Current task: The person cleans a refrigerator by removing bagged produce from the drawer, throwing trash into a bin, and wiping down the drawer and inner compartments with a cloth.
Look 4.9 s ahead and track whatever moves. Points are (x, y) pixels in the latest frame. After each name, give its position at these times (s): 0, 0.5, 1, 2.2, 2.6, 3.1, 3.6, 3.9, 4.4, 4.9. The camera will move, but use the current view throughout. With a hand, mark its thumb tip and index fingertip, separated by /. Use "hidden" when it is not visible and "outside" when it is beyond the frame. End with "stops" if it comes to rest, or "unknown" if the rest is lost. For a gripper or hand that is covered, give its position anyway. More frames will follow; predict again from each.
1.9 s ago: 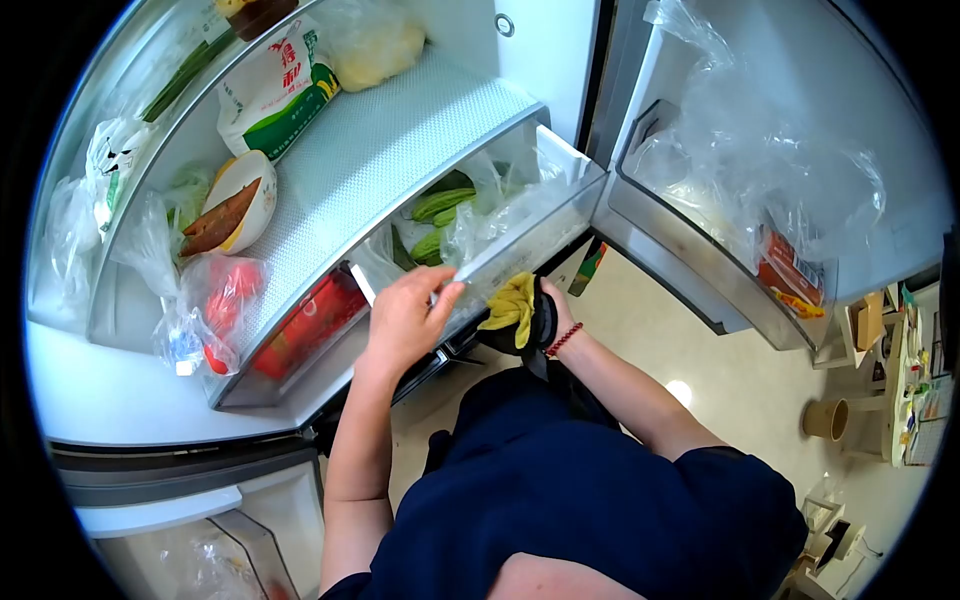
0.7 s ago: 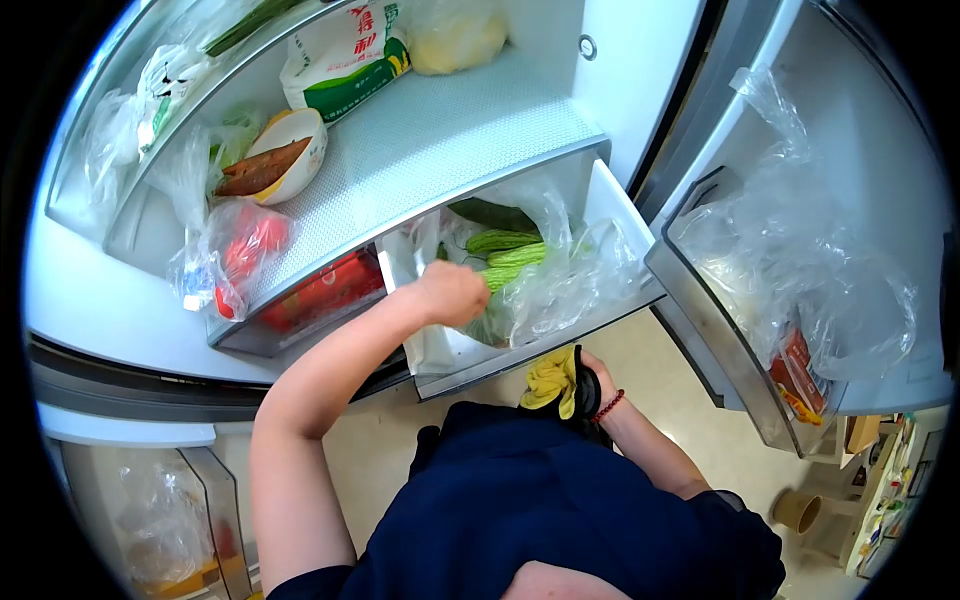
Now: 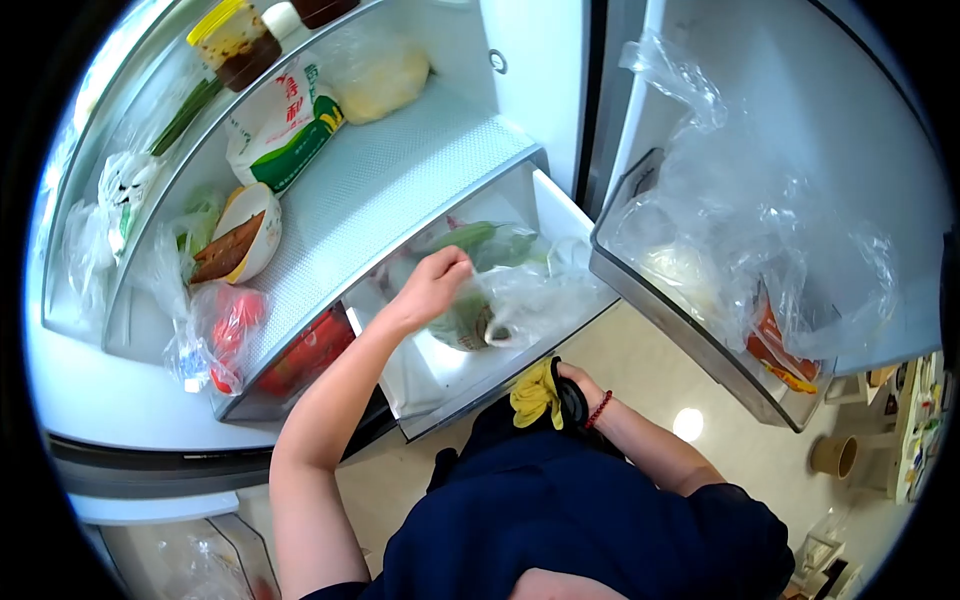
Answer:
plastic bag of green gourds: (477, 282) (478, 300) (471, 314) (366, 189) (366, 168) (336, 176) stops
small plastic bag with pink produce: hidden (397, 268) (397, 268) (397, 268) (397, 268) (397, 268) (397, 268) (416, 255) (441, 274) (450, 305)
left hand: (470, 266)/(470, 271) (472, 322)/(476, 297) (430, 282)/(437, 274) (311, 95)/(311, 94) (284, 103)/(283, 96) (307, 151)/(281, 134) (427, 298)/(422, 287) (407, 268)/(403, 263) (432, 263)/(421, 231) (461, 317)/(457, 273)

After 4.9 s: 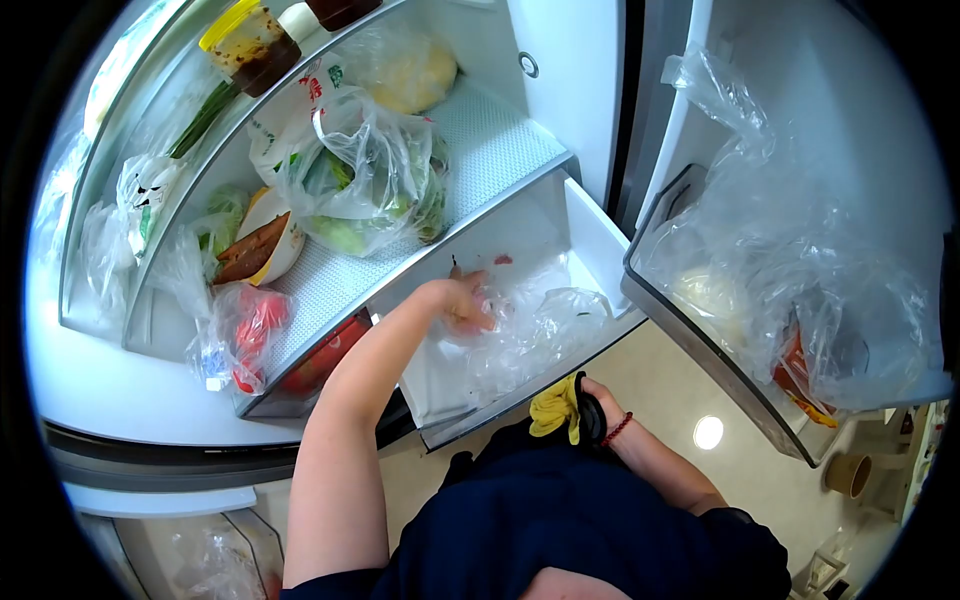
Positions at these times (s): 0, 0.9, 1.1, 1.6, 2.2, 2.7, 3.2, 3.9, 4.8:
yellow and gray cloth: (564, 409) (562, 409) (563, 411) (562, 410) (606, 450) (523, 330) (542, 261) (473, 269) hidden
small plastic bag with pink produce: (477, 312) (471, 97) (480, 96) (473, 101) (465, 107) stops
clear plastic produce bag: (549, 327) (521, 89) (529, 105) (519, 123) stops
crumpled empty plastic bag: (498, 367) (498, 367) (498, 367) (498, 367) (465, 319) (408, 387) (422, 406) (413, 417) (408, 417)
left hand: (487, 325)/(485, 279) (491, 117)/(475, 87) (486, 119)/(495, 96) (462, 129)/(472, 106) (440, 304)/(466, 274) (403, 409)/(404, 378) (425, 418)/(418, 410) (443, 413)/(429, 404) (448, 363)/(444, 364)
right hand: (576, 379)/(545, 393) (576, 378)/(547, 388) (576, 381)/(548, 390) (574, 383)/(548, 392) (619, 432)/(599, 411) (472, 304)/(482, 268) (489, 232)/(501, 203) (443, 266)/(454, 262) (433, 292)/(431, 280)

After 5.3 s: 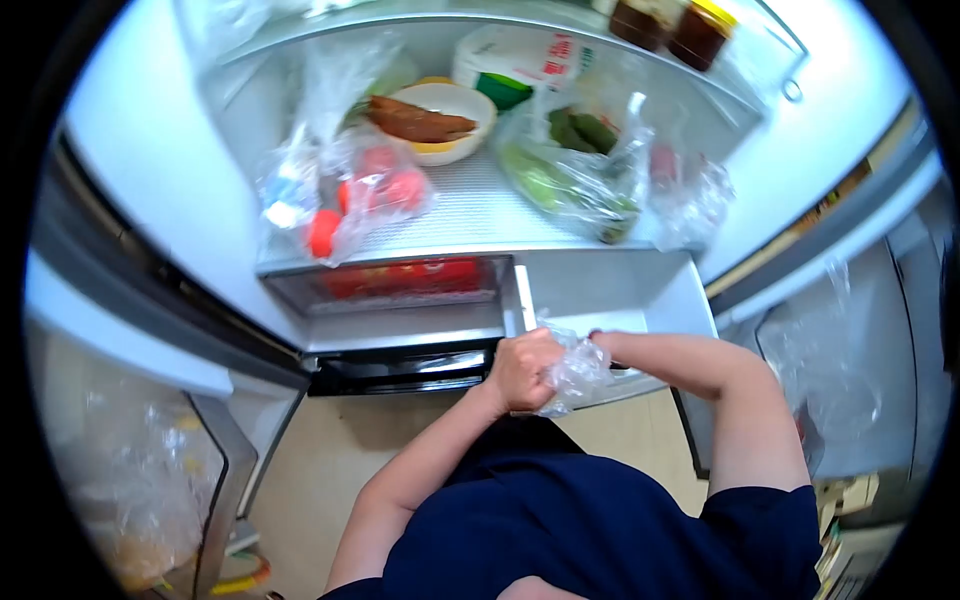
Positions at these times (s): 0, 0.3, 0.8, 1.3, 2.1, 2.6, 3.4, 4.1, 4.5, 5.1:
yellow and gray cloth: hidden (607, 290) (566, 274) (578, 278) (559, 286) (533, 311) (559, 299) (536, 278) (561, 303) (571, 277)
crumpled empty plastic bag: (573, 371) (580, 363) (568, 362) (487, 281) (477, 342) (532, 391) stops
left hand: (560, 376)/(563, 366) (566, 400)/(573, 377) (553, 410)/(568, 373) (427, 285)/(469, 271) (467, 323)/(472, 305) (554, 347)/(550, 329) (556, 351)/(554, 345) (551, 351)/(551, 342) (546, 351)/(544, 344) (554, 347)/(550, 334)
right hand: (553, 365)/(542, 355) (605, 275)/(609, 264) (562, 276)/(554, 264) (555, 253)/(552, 235) (554, 256)/(548, 250) (552, 338)/(538, 321) (576, 320)/(550, 309) (552, 296)/(530, 293) (579, 303)/(559, 297) (567, 240)/(573, 229)

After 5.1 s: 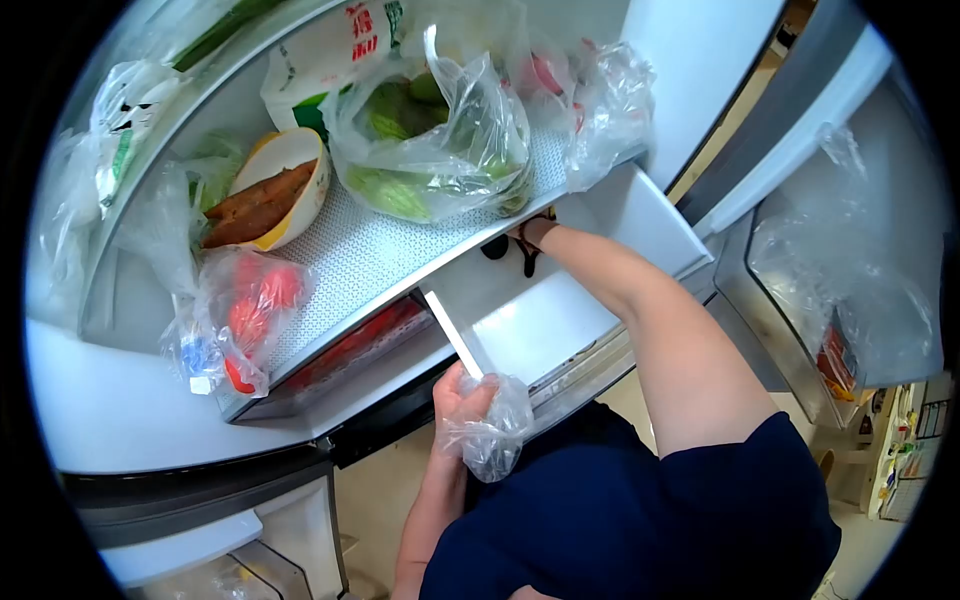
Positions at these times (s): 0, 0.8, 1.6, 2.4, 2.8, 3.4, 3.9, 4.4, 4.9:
yellow and gray cloth: (516, 243) (503, 245) (538, 364) (612, 268) (531, 328) (557, 328) (526, 346) (499, 309) (499, 300)
left hand: (494, 372)/(490, 353) (491, 371)/(486, 352) (487, 370)/(482, 354) (487, 369)/(486, 358) (487, 369)/(483, 353) (488, 373)/(481, 358) (483, 373)/(479, 358) (478, 372)/(470, 353) (478, 368)/(473, 347)
right hand: (491, 208)/(495, 190) (497, 222)/(484, 206) (513, 368)/(499, 354) (613, 309)/(609, 303) (507, 331)/(512, 319) (598, 347)/(598, 334) (525, 377)/(526, 368) (508, 380)/(522, 373) (531, 306)/(521, 299)

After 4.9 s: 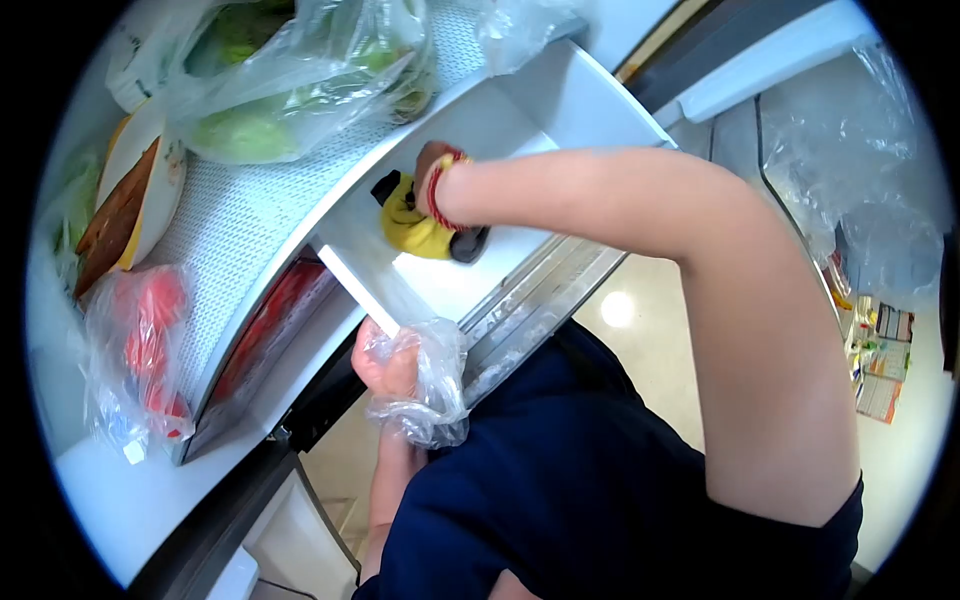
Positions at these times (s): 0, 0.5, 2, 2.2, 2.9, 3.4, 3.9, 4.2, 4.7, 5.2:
yellow and gray cloth: (420, 225) (422, 230) (435, 224) (436, 213) (454, 207) (441, 208) (437, 203) (440, 200) (427, 178) (410, 193)
crumpled empty plastic bag: (425, 382) (423, 384) (410, 391) (409, 392) (412, 392) (410, 391) (410, 391) (400, 392) (354, 387) (412, 373)
left hand: (408, 330)/(396, 301) (407, 327)/(398, 305) (406, 336)/(405, 319) (404, 338)/(407, 320) (404, 339)/(408, 315) (405, 337)/(410, 316) (404, 335)/(407, 313) (370, 345)/(356, 357) (314, 349)/(305, 360) (390, 330)/(371, 341)
right hand: (459, 225)/(447, 217) (458, 336)/(458, 337) (522, 270)/(520, 264) (511, 181)/(506, 179) (559, 237)/(568, 230) (521, 188)/(525, 173) (515, 166)/(524, 159) (514, 188)/(548, 184) (466, 140)/(467, 121) (421, 198)/(401, 145)

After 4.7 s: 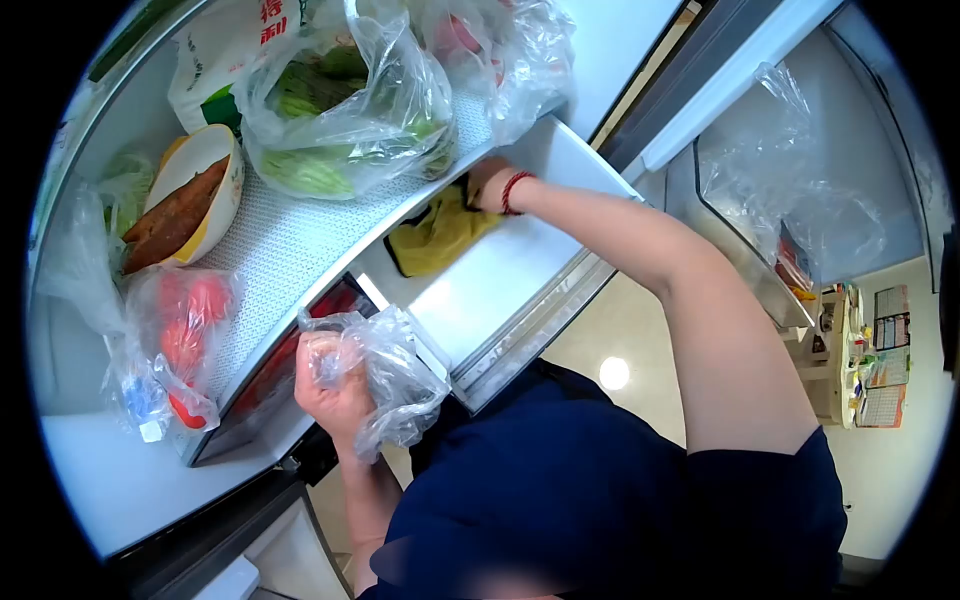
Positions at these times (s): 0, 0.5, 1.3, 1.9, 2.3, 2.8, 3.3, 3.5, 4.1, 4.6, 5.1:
yellow and gray cloth: (439, 232) (425, 246) (496, 207) (463, 288) (460, 206) (458, 211) (456, 217) (446, 226) (440, 219) (414, 245) (465, 245)
crumpled empty plastic bag: (389, 375) (435, 372) (385, 372) (418, 320) (417, 316) (414, 316) (421, 290) (415, 292) (352, 353) (360, 340) (378, 319)
left hand: (359, 340)/(348, 352) (419, 336)/(402, 345) (359, 331)/(348, 324) (389, 293)/(385, 278) (384, 286)/(381, 279) (384, 294)/(383, 282) (397, 261)/(392, 269) (389, 261)/(385, 267) (305, 323)/(307, 284) (314, 314)/(317, 279) (324, 304)/(326, 276)
right hand: (473, 201)/(473, 186) (434, 250)/(418, 205) (482, 204)/(482, 171) (477, 297)/(449, 279) (455, 216)/(455, 168) (461, 168)/(453, 157) (439, 192)/(435, 181) (427, 205)/(424, 197) (443, 229)/(422, 211) (425, 246)/(408, 235) (479, 238)/(462, 233)

